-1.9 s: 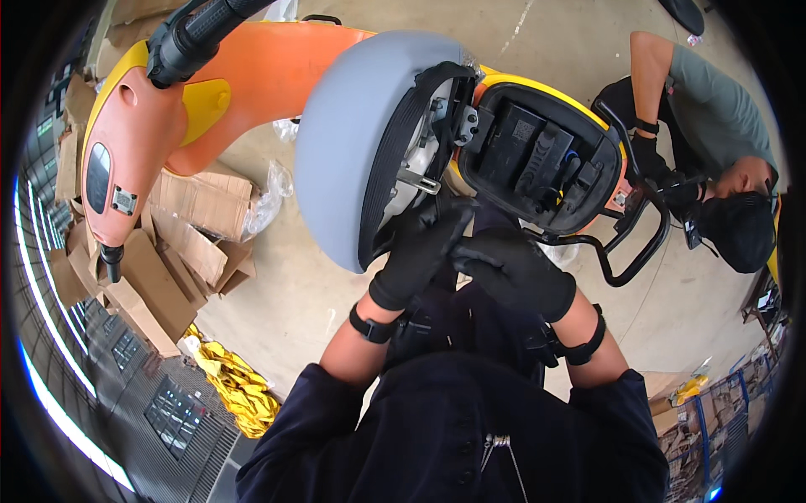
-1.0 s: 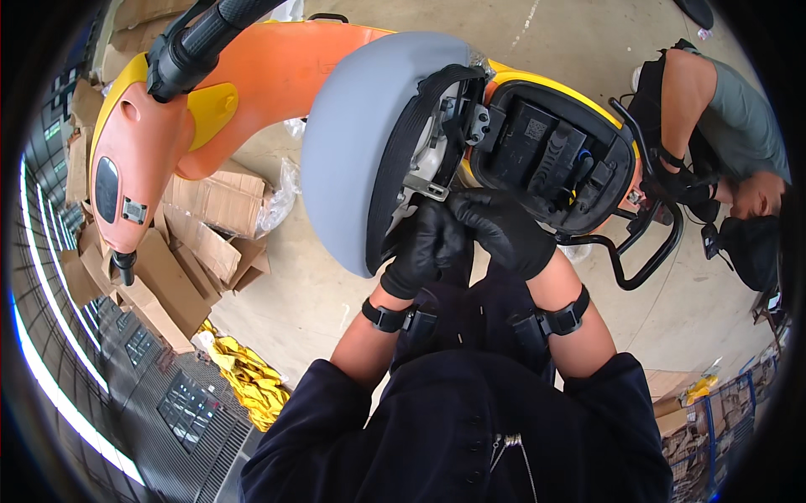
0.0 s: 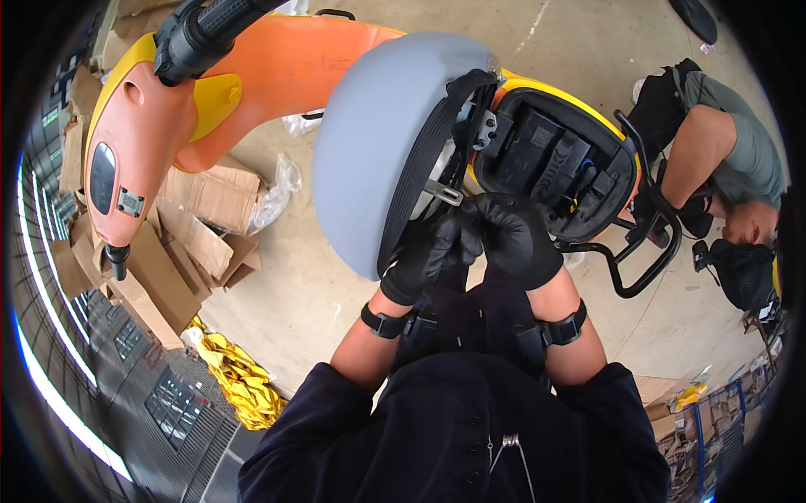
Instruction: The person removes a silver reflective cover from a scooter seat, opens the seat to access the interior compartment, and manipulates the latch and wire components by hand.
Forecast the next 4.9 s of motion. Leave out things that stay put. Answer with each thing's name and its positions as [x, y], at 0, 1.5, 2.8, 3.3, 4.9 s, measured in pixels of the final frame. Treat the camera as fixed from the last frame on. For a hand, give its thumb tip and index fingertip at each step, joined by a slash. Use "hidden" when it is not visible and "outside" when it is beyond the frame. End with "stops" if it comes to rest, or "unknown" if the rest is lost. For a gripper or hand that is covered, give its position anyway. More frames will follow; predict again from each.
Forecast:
black seat cover strap: [463, 211] [466, 178] hidden hidden hidden
left hand: [456, 221]/[467, 245] [434, 254]/[440, 237] [397, 276]/[404, 294] [315, 308]/[331, 314] [174, 120]/[174, 122]
right hand: [479, 208]/[470, 222] [541, 96]/[536, 105] [529, 239]/[528, 235] [430, 238]/[437, 235] [232, 52]/[232, 56]

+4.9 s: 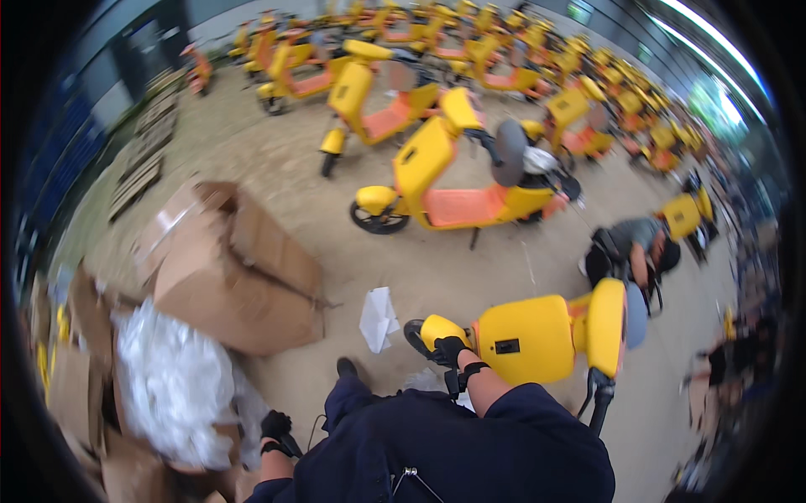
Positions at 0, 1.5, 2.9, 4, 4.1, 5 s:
silver reflective seat cover: [539, 161] [539, 161] [540, 170] [571, 143] [569, 146] [561, 131]
left hand: [290, 421]/[287, 423] [560, 192]/[561, 183] [555, 170]/[551, 164] [555, 142]/[554, 147] [550, 147]/[547, 150] [555, 124]/[549, 131]
right hand: [434, 343]/[431, 346] [549, 249]/[545, 251] [546, 156]/[542, 158] [566, 129]/[562, 123] [567, 131]/[562, 129] [558, 142]/[559, 122]

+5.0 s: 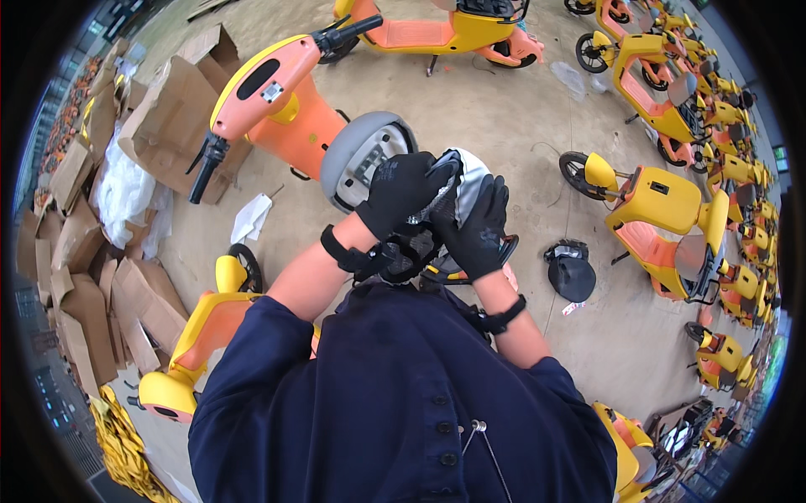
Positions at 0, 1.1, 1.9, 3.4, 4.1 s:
silver reflective seat cover: [447, 199] [452, 237] [446, 232] [435, 230] [437, 260]
left hand: [453, 174]/[432, 179] [446, 185]/[468, 147] [405, 175]/[416, 159] [390, 181]/[408, 170] [436, 223]/[437, 219]
right hand: [445, 213]/[494, 179] [501, 211]/[484, 169] [509, 213]/[507, 183] [491, 219]/[476, 199] [490, 234]/[463, 232]

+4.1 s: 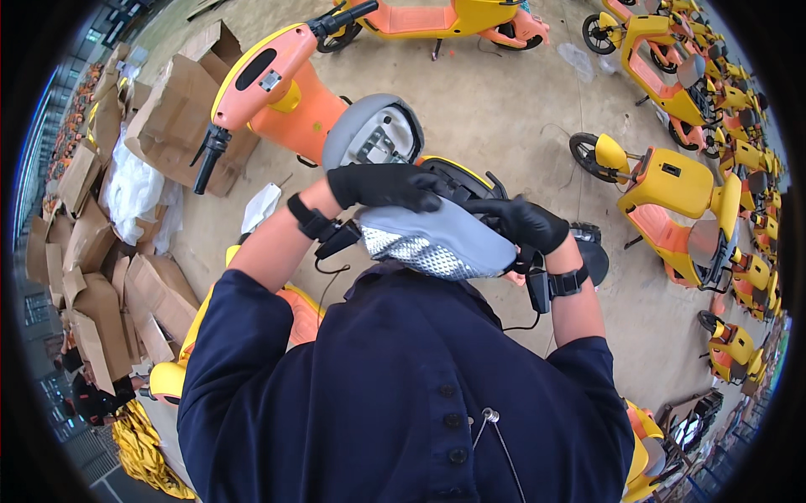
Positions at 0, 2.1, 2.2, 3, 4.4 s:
silver reflective seat cover: [437, 239] [468, 164] [469, 162] [438, 205] [618, 240]
gray hinged scooter seat: [373, 136] [373, 136] [373, 136] [373, 136] [440, 198]
left hand: [436, 201]/[438, 197] [334, 131]/[356, 122] [334, 130]/[358, 120] [406, 172]/[409, 141] [487, 257]/[494, 247]
right hand: [492, 211]/[466, 211] [552, 196]/[559, 163] [555, 195]/[562, 162] [465, 221]/[450, 184] [670, 242]/[661, 226]

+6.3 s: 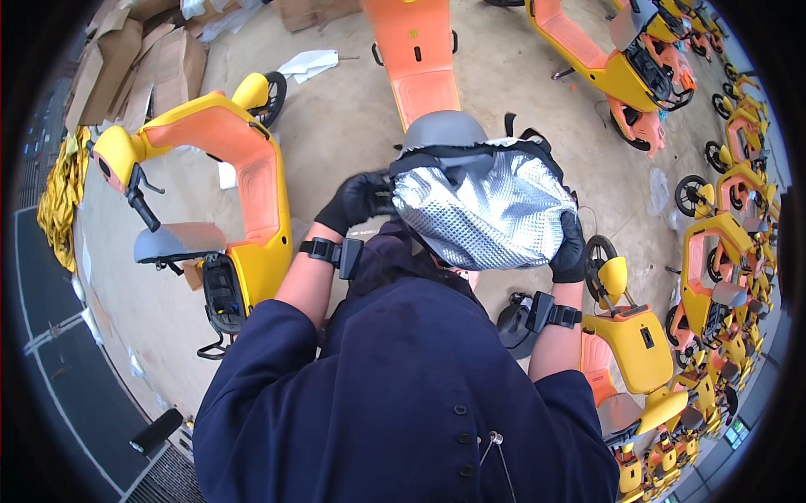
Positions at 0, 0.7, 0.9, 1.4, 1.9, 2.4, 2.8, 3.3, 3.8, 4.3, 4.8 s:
silver reflective seat cover: [481, 205] [508, 250] [525, 227] [521, 250] [495, 217] [516, 216] [533, 225] [531, 226] [505, 223] [495, 239] [510, 197]
left hand: [379, 175]/[395, 169] [509, 160]/[526, 179] [503, 137]/[511, 155] [465, 212]/[466, 215] [490, 130]/[521, 136] [513, 175]/[530, 169] [508, 197]/[529, 179] [482, 119]/[504, 121] [439, 104]/[474, 114] [436, 191]/[474, 165] [436, 61]/[475, 65]
right hand: [568, 213]/[556, 193] [585, 236]/[579, 219] [609, 229]/[601, 213] [606, 231]/[597, 220] [548, 222]/[548, 210] [569, 196]/[563, 191] [598, 192]/[592, 187] [608, 226]/[585, 214] [607, 202]/[594, 192] [576, 217]/[577, 204] [596, 219]/[572, 202]

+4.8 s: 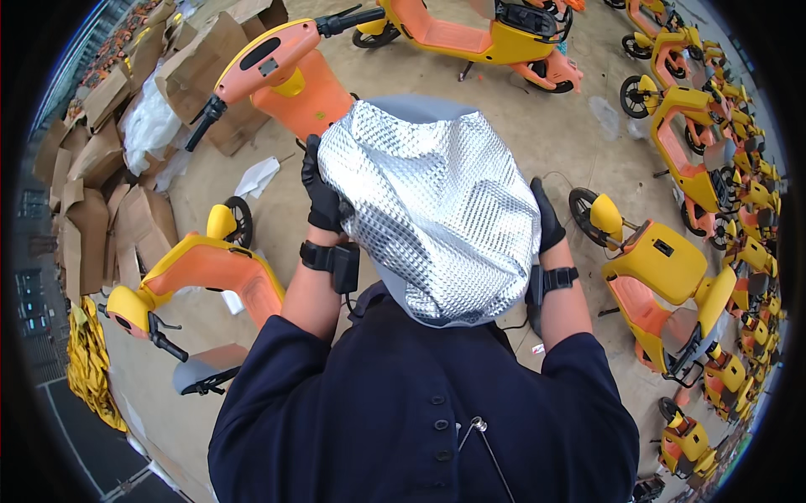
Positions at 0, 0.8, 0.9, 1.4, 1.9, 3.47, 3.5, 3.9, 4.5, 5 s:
silver reflective seat cover: [435, 207] [420, 186] [414, 187] [386, 214] [399, 203] [422, 245] [421, 242] [424, 245] [424, 243] [349, 140]
gray hinged scooter seat: [390, 185] [390, 185] [390, 185] [390, 185] [390, 185] [390, 185] [390, 185] [390, 185] [390, 185] [365, 149]
left hand: [313, 143]/[345, 127] [305, 168]/[315, 124] [297, 170]/[307, 127] [330, 163]/[347, 138] [317, 183]/[345, 164] [370, 279]/[371, 269] [368, 273]/[371, 264] [370, 277]/[387, 272] [389, 283]/[392, 275] [305, 199]/[318, 194]
right hand: [531, 178]/[501, 177] [515, 180]/[500, 178] [520, 172]/[497, 171] [456, 189]/[453, 170] [496, 134]/[491, 137] [472, 208]/[470, 215] [474, 203]/[471, 214] [482, 215]/[478, 233] [476, 212]/[477, 229] [404, 139]/[393, 127]

